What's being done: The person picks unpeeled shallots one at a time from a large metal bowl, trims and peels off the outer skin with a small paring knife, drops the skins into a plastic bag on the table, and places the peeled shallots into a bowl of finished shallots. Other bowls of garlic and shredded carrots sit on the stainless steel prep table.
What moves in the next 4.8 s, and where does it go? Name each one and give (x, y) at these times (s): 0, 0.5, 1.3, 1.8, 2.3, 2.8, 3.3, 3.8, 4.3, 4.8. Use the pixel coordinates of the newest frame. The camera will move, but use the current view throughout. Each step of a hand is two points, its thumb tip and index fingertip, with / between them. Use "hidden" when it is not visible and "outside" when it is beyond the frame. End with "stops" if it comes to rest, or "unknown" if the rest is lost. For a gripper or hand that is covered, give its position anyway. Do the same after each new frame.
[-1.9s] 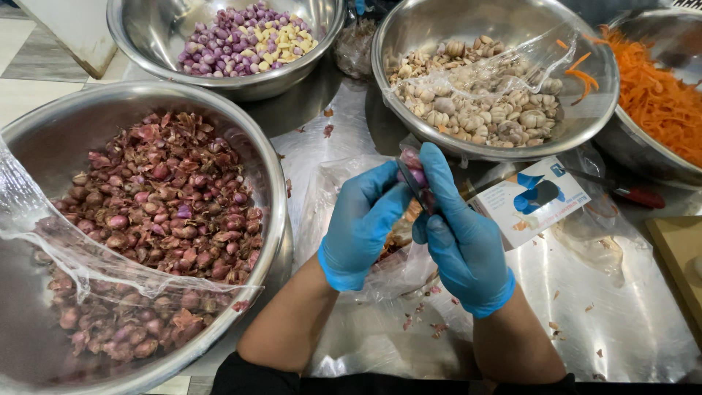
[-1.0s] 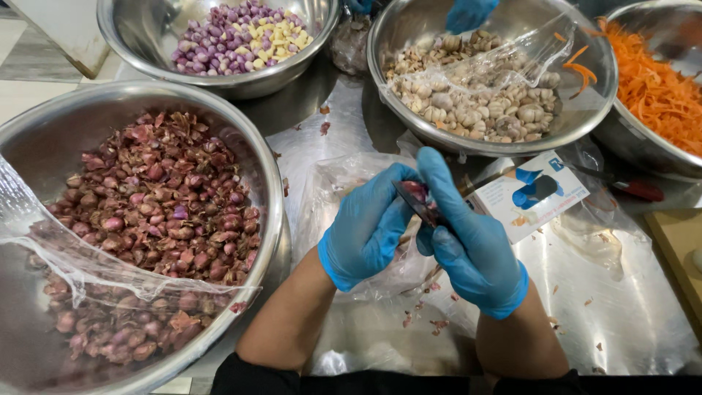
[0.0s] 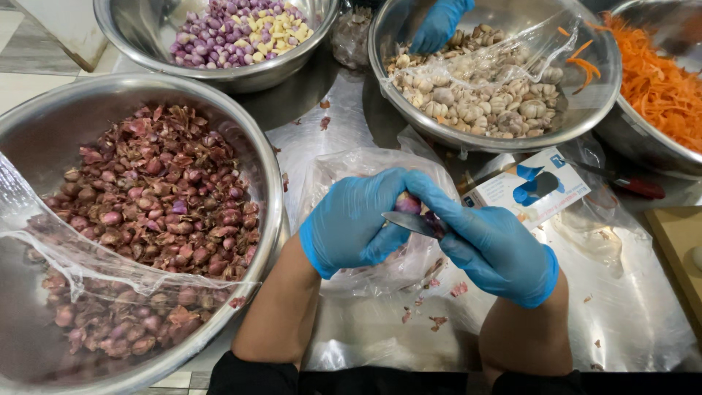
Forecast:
small paring knife: (428, 228) (419, 206) (409, 200) (429, 195) (422, 206) (426, 187) (417, 208) (459, 182) (425, 205) (423, 212)
plump purple shallot: (408, 205) (399, 201) (392, 192) (396, 168) (404, 175) (411, 195) (404, 170) (403, 173) (402, 187) (406, 183)
small reddish shallot: hidden hidden hidden (372, 183) (376, 186) (384, 199) (382, 193) (380, 187) (378, 196) (379, 194)
left hand: (417, 215)/(423, 194) (407, 212)/(404, 188) (403, 204)/(404, 190) (403, 182)/(396, 151) (406, 181)/(403, 161) (409, 200)/(413, 178) (402, 180)/(404, 157) (409, 183)/(405, 168) (409, 207)/(404, 174) (411, 197)/(406, 166)
right hand: (442, 242)/(425, 191) (434, 225)/(422, 178) (424, 219)/(414, 176) (440, 202)/(420, 164) (422, 222)/(422, 159) (435, 202)/(428, 156) (425, 220)/(435, 152) (455, 210)/(464, 142) (435, 225)/(425, 168) (428, 230)/(427, 166)

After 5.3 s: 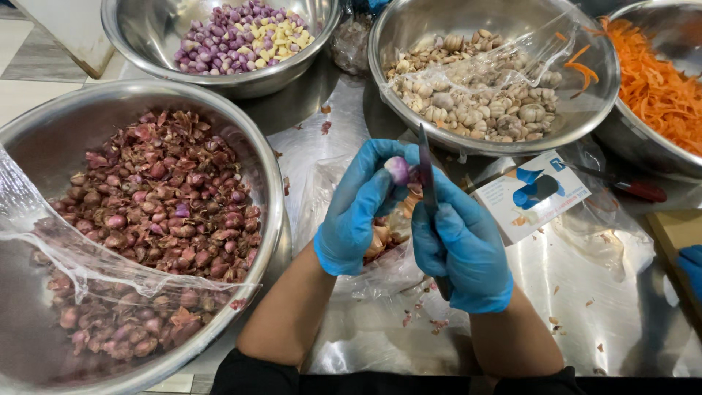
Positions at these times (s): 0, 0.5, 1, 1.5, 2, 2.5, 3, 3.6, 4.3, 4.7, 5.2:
small paring knife: (429, 200) (473, 172) (439, 193) (414, 200) (467, 200) (440, 217) (452, 204) (485, 188) (418, 202) (422, 194) (445, 188)
plump purple shallot: (397, 170) (378, 155) hidden hidden hidden hidden hidden hidden hidden hidden hidden
small reddish shallot: (371, 191) (365, 184) (365, 179) (365, 174) (405, 188) (422, 205) (435, 192) (430, 190) (410, 178) (415, 175) (414, 183)
left hand: (392, 169)/(408, 158) (370, 146)/(399, 151) outside/(239, 2) (367, 184)/(375, 152) (398, 199)/(401, 169) (424, 208)/(423, 193) (426, 197)/(423, 178) (417, 195)/(429, 172) (410, 191)/(417, 166) (411, 192)/(418, 165) (414, 185)/(425, 163)
right hand: (442, 205)/(421, 165) (472, 194)/(472, 135) (452, 217)/(442, 158) (424, 213)/(422, 186) (464, 209)/(461, 156) (444, 235)/(446, 192) (469, 212)/(453, 197) (482, 196)/(487, 155) (433, 219)/(433, 159) (430, 212)/(432, 157) (450, 209)/(443, 158)

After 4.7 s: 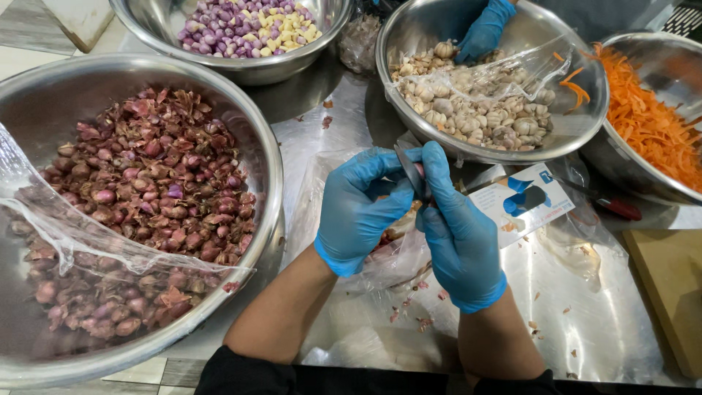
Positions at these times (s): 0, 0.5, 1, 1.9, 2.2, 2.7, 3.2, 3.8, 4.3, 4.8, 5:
small paring knife: (421, 191) (443, 187) (444, 196) (441, 192) (445, 194) (443, 218) (448, 196) (448, 198) (451, 189) (439, 193) (434, 201)
small reddish shallot: (416, 172) (414, 180) (415, 169) (428, 184) (433, 196) (419, 219) (433, 198) (430, 192) (437, 190) (423, 181) (423, 183)
left hand: (410, 189)/(419, 163) (414, 182)/(426, 162) (410, 171)/(414, 153) (423, 187)/(428, 167) (425, 205)/(435, 186) (414, 208)/(427, 204) (417, 192)/(426, 183) (423, 207)/(424, 195) (409, 179)/(413, 145) (419, 189)/(429, 173) (418, 186)/(429, 175)
right hand: (426, 209)/(434, 156) (446, 208)/(443, 158) (438, 208)/(454, 149) (451, 215)/(443, 175) (453, 214)/(445, 186) (454, 211)/(430, 206) (455, 204)/(438, 188) (458, 204)/(444, 192) (458, 203)/(443, 182) (446, 205)/(438, 173) (438, 210)/(434, 170)

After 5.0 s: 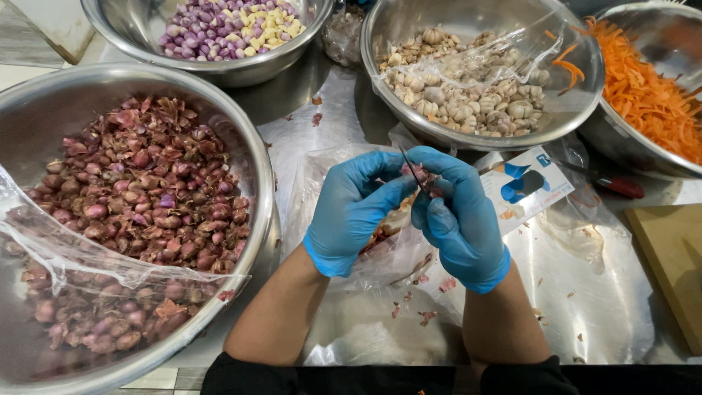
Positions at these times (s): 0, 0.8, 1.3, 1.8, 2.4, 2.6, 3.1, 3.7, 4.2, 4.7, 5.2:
small paring knife: (427, 193) (425, 190) (438, 181) (441, 187) (451, 190) (442, 195) (428, 212) (434, 190) (426, 208) (432, 191) (424, 193)
small reddish shallot: (415, 176) (417, 181) (422, 186) (427, 186) (423, 187) (415, 184) (408, 191) (404, 180) (402, 183) (405, 181) (402, 168)
left hand: (409, 179)/(420, 166) (415, 192)/(425, 179) (416, 199)/(425, 175) (429, 198)/(428, 176) (427, 204)/(433, 170) (417, 201)/(425, 173) (407, 202)/(415, 183) (407, 198)/(412, 165) (401, 195)/(408, 170) (409, 195)/(412, 166) (398, 183)/(409, 143)
right hand: (431, 202)/(425, 161) (429, 198)/(436, 167) (450, 193)/(443, 187) (451, 194)/(446, 188) (469, 180)/(444, 169) (440, 204)/(448, 141) (436, 223)/(421, 173) (443, 203)/(426, 158) (436, 216)/(422, 173) (438, 207)/(426, 155) (424, 210)/(435, 138)

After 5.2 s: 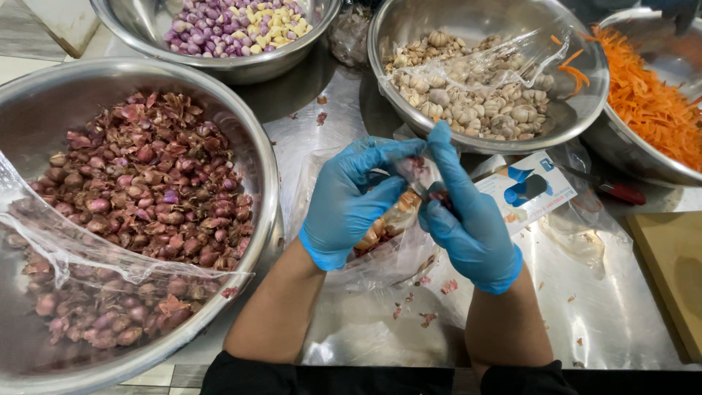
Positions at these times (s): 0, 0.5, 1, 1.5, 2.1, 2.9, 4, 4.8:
small paring knife: (429, 195) (428, 184) (431, 178) (439, 187) (426, 181) (470, 170) (411, 227) (410, 220)
left hand: (404, 185)/(416, 145) (400, 178)/(407, 145) (411, 170)/(412, 150) (409, 182)/(408, 160) (410, 175)/(407, 155) (351, 272)/(321, 237) (223, 269)/(207, 226) (201, 210)/(212, 211)
right hand: (429, 212)/(441, 141) (433, 195)/(422, 153) (437, 192)/(430, 144) (445, 188)/(435, 149) (434, 198)/(424, 151) (468, 184)/(478, 131) (407, 241)/(404, 173) (407, 233)/(397, 179)

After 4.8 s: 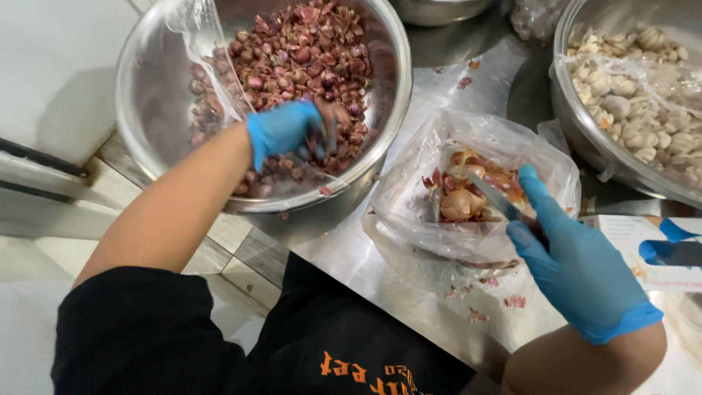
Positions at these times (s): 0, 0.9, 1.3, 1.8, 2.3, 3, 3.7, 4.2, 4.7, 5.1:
small paring knife: (519, 218) (548, 182) (595, 167) (547, 188) (556, 194) (562, 186) (563, 197) (580, 183) (541, 186) (549, 174)
handful of unpeeled shallots: (327, 118) (411, 116) (558, 141) (510, 173) (532, 185) (539, 181) (544, 171) (534, 160) stops
left hand: (327, 124)/(334, 130) (412, 93)/(412, 116) (563, 155)/(585, 137) (532, 182)/(548, 175) (534, 195)/(557, 182) (544, 189)/(535, 181) (542, 187)/(542, 171) (532, 164)/(539, 161) (539, 169)/(535, 156) (543, 165)/(530, 158)
right hand: (509, 230)/(528, 172) (555, 191)/(573, 138) (598, 188)/(618, 126) (551, 200)/(559, 155) (564, 200)/(563, 182) (577, 190)/(565, 181) (593, 184)/(565, 179) (600, 184)/(593, 149) (544, 196)/(575, 137) (549, 190)/(570, 138)

